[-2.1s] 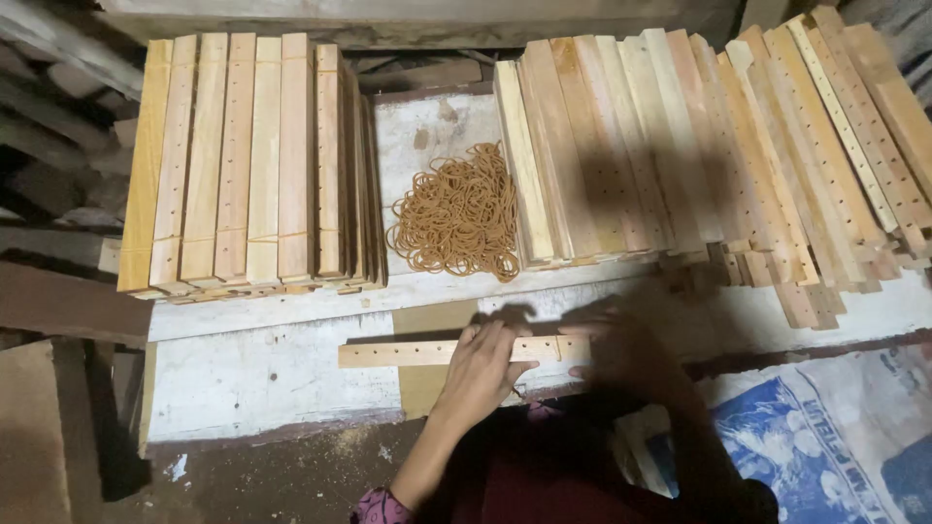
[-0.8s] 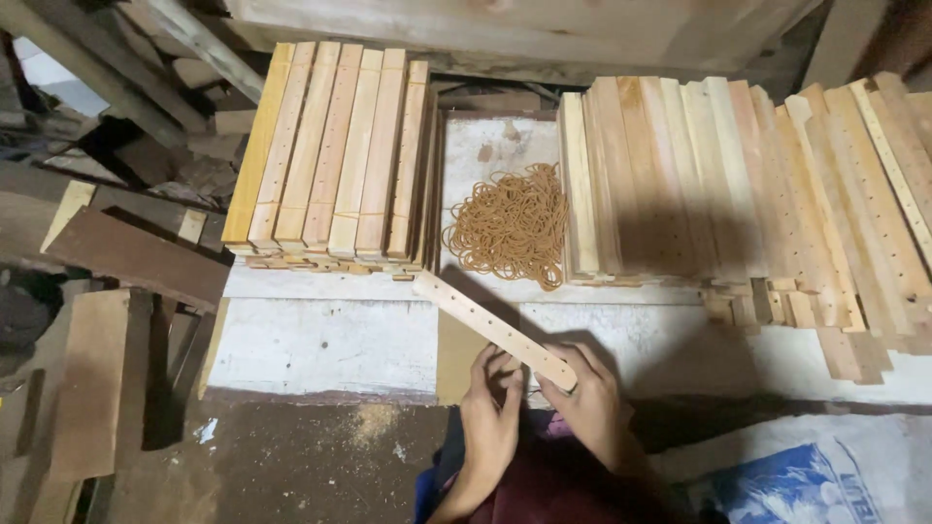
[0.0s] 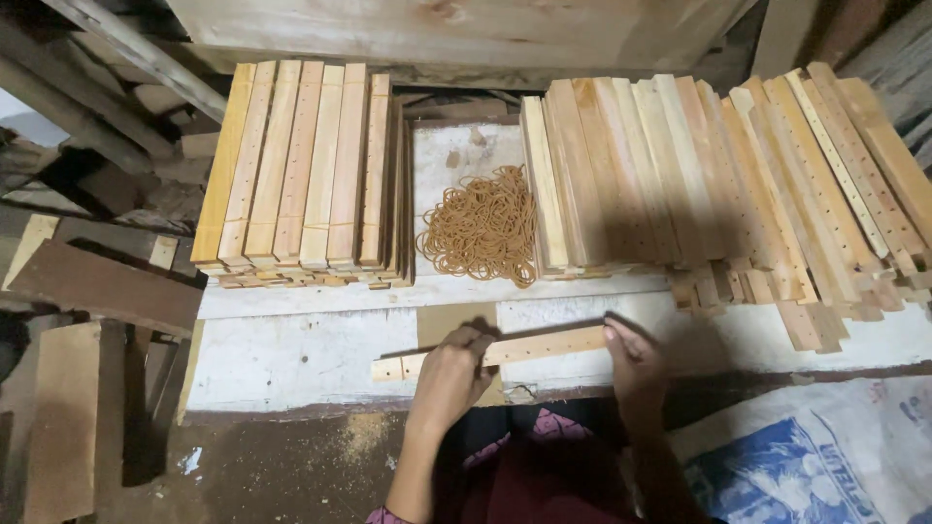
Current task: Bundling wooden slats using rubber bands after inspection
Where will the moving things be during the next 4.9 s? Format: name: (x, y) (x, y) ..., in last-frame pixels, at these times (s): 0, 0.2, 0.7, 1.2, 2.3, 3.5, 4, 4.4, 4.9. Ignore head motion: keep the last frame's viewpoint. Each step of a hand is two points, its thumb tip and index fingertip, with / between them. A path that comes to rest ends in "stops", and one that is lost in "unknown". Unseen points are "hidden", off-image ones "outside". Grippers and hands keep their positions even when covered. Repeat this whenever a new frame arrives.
pale drilled wooden slat bundle: (491, 352) (479, 347) (482, 337) (471, 336) (485, 336) (479, 357) (481, 356) (475, 274) (381, 150)
tan rubber band: hidden hidden (467, 262) (559, 336) (564, 315) (565, 345) hidden hidden hidden
left hand: (478, 369)/(484, 339) (481, 362)/(481, 335) (480, 326)/(465, 301) (554, 335)/(555, 330) (563, 326)/(556, 298) (558, 357)/(548, 328) (557, 397)/(553, 369) (500, 334)/(522, 312) (384, 194)/(396, 189)
right hand: (608, 337)/(608, 319) (571, 308)/(571, 299) (472, 263)/(471, 266) (586, 342)/(581, 333) (632, 364)/(618, 342) (560, 365)/(553, 331) (579, 389)/(606, 379) (543, 342)/(523, 316) (396, 214)/(407, 188)

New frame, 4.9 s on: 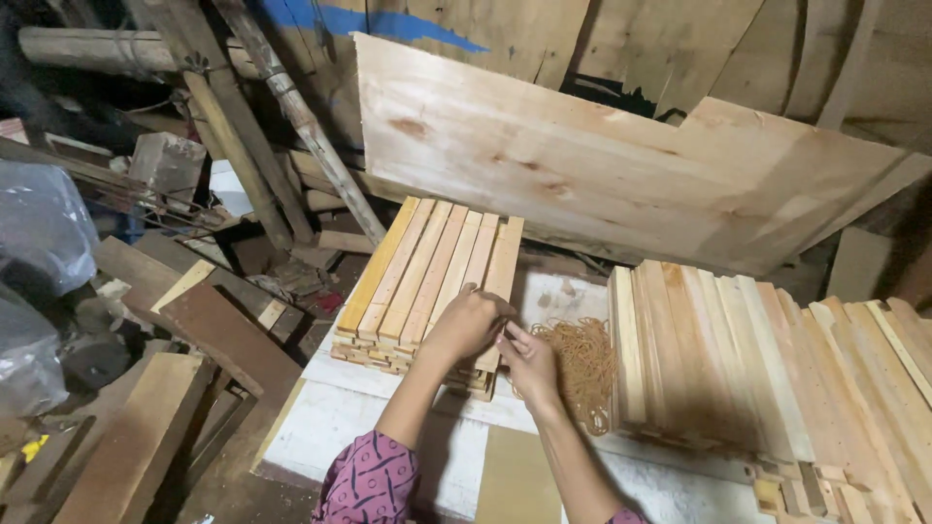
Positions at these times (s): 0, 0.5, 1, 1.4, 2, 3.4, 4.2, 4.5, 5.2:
pinkish wooden slat bundle: outside outside outside outside outside (599, 455) (588, 451) (577, 454) (574, 451)
left hand: (500, 325)/(510, 323) (494, 311)/(494, 304) (611, 367)/(609, 352) outside outside (510, 485)/(490, 447) (477, 484)/(472, 455) (460, 489)/(455, 461) (463, 495)/(454, 456)
right hand: (499, 343)/(511, 323) (484, 335)/(492, 317) (575, 410)/(576, 381) outside outside outside/(702, 511) outside/(691, 519) outside/(672, 509) (654, 502)/(666, 480)

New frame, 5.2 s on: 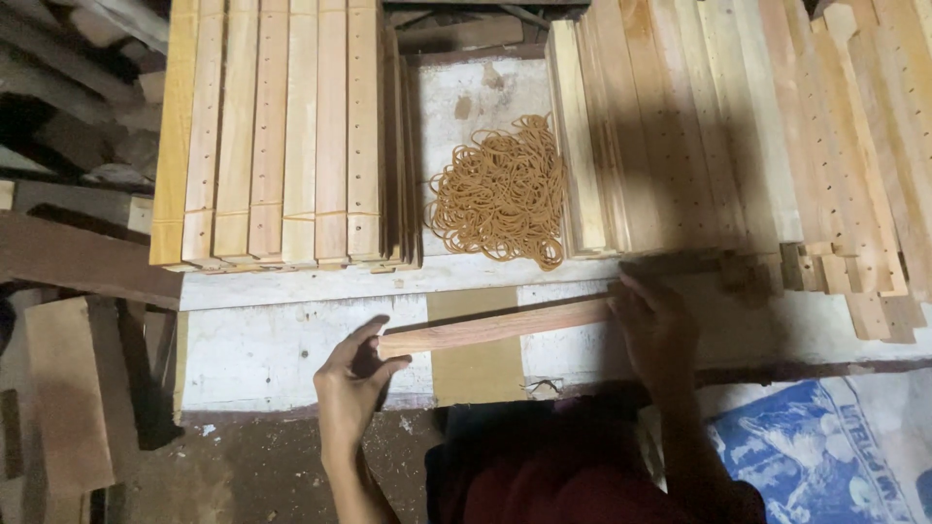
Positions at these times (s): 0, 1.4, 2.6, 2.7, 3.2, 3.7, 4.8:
left hand: (405, 359)/(382, 326) (614, 338)/(608, 303) (569, 323)/(552, 288) (570, 328)/(555, 293) (577, 334)/(565, 304) (576, 338)/(566, 302) (559, 387)/(506, 337)
right hand: (608, 304)/(620, 278) (617, 318)/(612, 307) (656, 325)/(635, 300) (642, 321)/(627, 281) (608, 331)/(615, 299) (593, 341)/(581, 303) (555, 375)/(553, 334)

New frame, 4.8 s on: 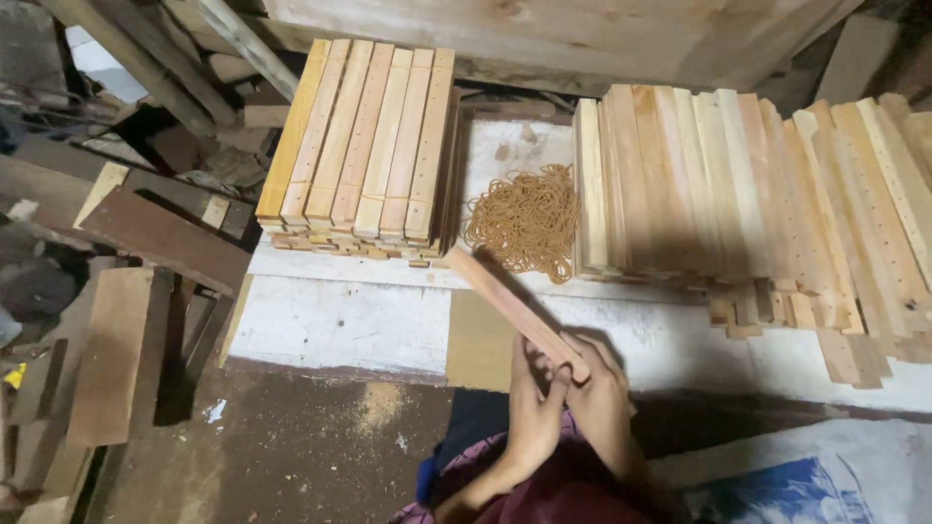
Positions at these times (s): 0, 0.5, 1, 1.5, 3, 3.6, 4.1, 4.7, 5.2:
pinkish wooden slat bundle: (518, 313) (550, 344) (508, 319) (506, 317) (507, 318) (508, 311) (507, 326) (504, 331) (525, 348)
tan rubber band: hidden (464, 372) (429, 320) (430, 320) (429, 318) (420, 319) (418, 322) (426, 319) (461, 294)
tan rubber band: hidden hidden hidden (511, 268) (620, 315) (581, 330) (588, 325) (586, 342) hidden
left hand: (564, 376)/(523, 330) (551, 364)/(559, 334) (505, 334)/(511, 307) (534, 336)/(525, 308) (564, 333)/(560, 304) (567, 322)/(557, 294) (566, 339)/(562, 311) (564, 354)/(562, 326) (563, 398)/(585, 382)
right hand: (561, 372)/(563, 332) (649, 335)/(677, 314) (604, 326)/(617, 304) (523, 275)/(517, 270) (608, 332)/(622, 302) (581, 379)/(585, 376) (620, 328)/(617, 307) (581, 356)/(571, 327) (609, 405)/(614, 399)

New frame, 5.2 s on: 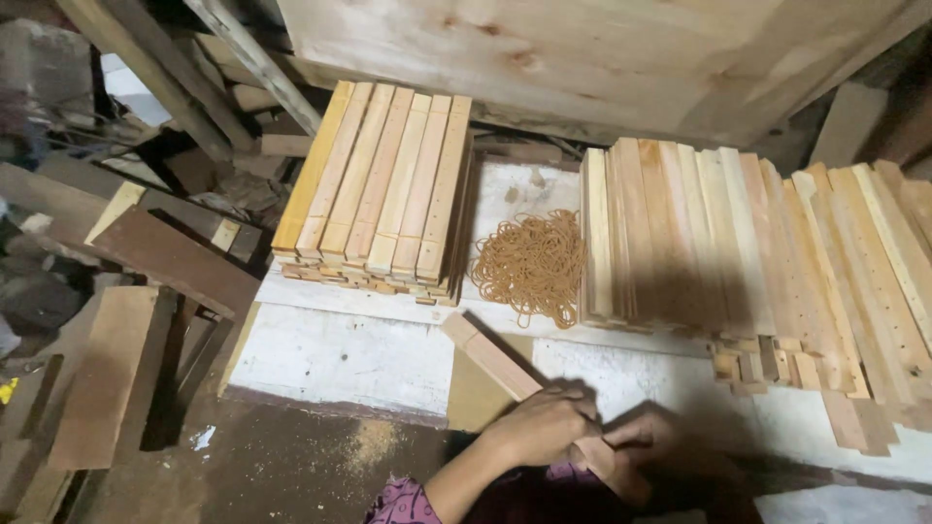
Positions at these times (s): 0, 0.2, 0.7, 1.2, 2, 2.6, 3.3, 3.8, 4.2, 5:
pinkish wooden slat bundle: (532, 396) (553, 375) (406, 194) (332, 145) (329, 140) (328, 150) (327, 161) (326, 168) stops
light drilled wooden slat bundle: hidden hidden hidden hidden hidden hidden outside (894, 348) (710, 425) (516, 371)
left hand: (570, 451)/(593, 435) (563, 433)/(594, 415) (399, 259)/(390, 221) (305, 191)/(305, 171) (308, 198)/(316, 177) (336, 180)/(322, 160) (894, 400)/(887, 384) (926, 415)/(904, 412) (614, 443)/(620, 418) (437, 383)/(408, 363)
right hand: (617, 460)/(622, 452) (616, 461)/(586, 415) (408, 266)/(427, 220) (312, 200)/(339, 169) (309, 205)/(326, 189) (357, 216)/(372, 192) (931, 415)/outside (879, 440)/(910, 444) (805, 429)/(796, 421) (610, 391)/(627, 368)

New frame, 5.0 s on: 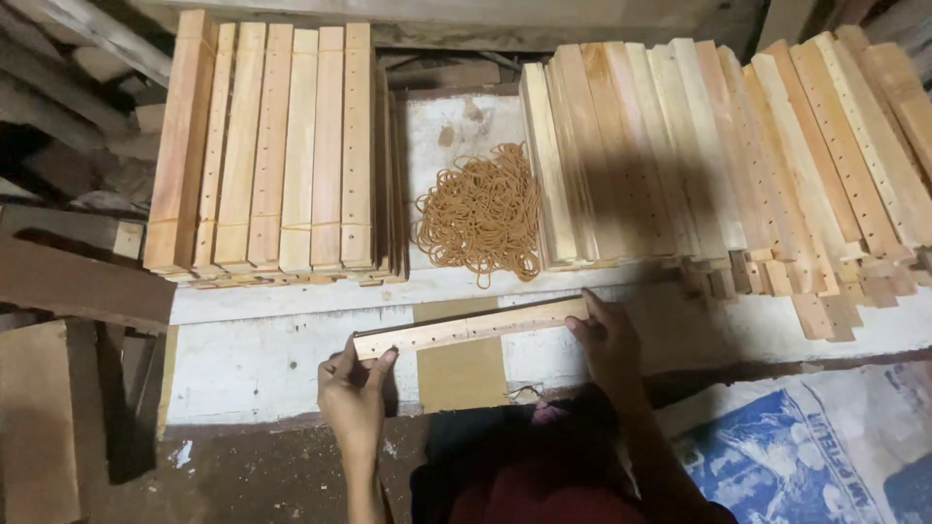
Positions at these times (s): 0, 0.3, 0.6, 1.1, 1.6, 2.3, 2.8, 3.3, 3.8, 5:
tan rubber band: hidden hidden hidden (486, 274) (554, 348) (598, 326) (559, 320) (565, 303) (576, 336) hidden
left hand: (389, 360)/(353, 344) (385, 362)/(357, 345) (393, 362)/(347, 341) (455, 331)/(436, 309) (554, 338)/(545, 323) (549, 339)/(537, 315) (559, 333)/(559, 296) (545, 315)/(544, 288) (561, 348)/(559, 321) (483, 390)/(463, 360)
right hand: (570, 330)/(584, 301) (572, 333)/(584, 301) (560, 311)/(570, 286) (494, 271)/(492, 260) (574, 375)/(570, 313) (579, 351)/(585, 298) (551, 341)/(554, 305) (613, 342)/(604, 323) (579, 319)/(581, 310) (489, 362)/(477, 323)

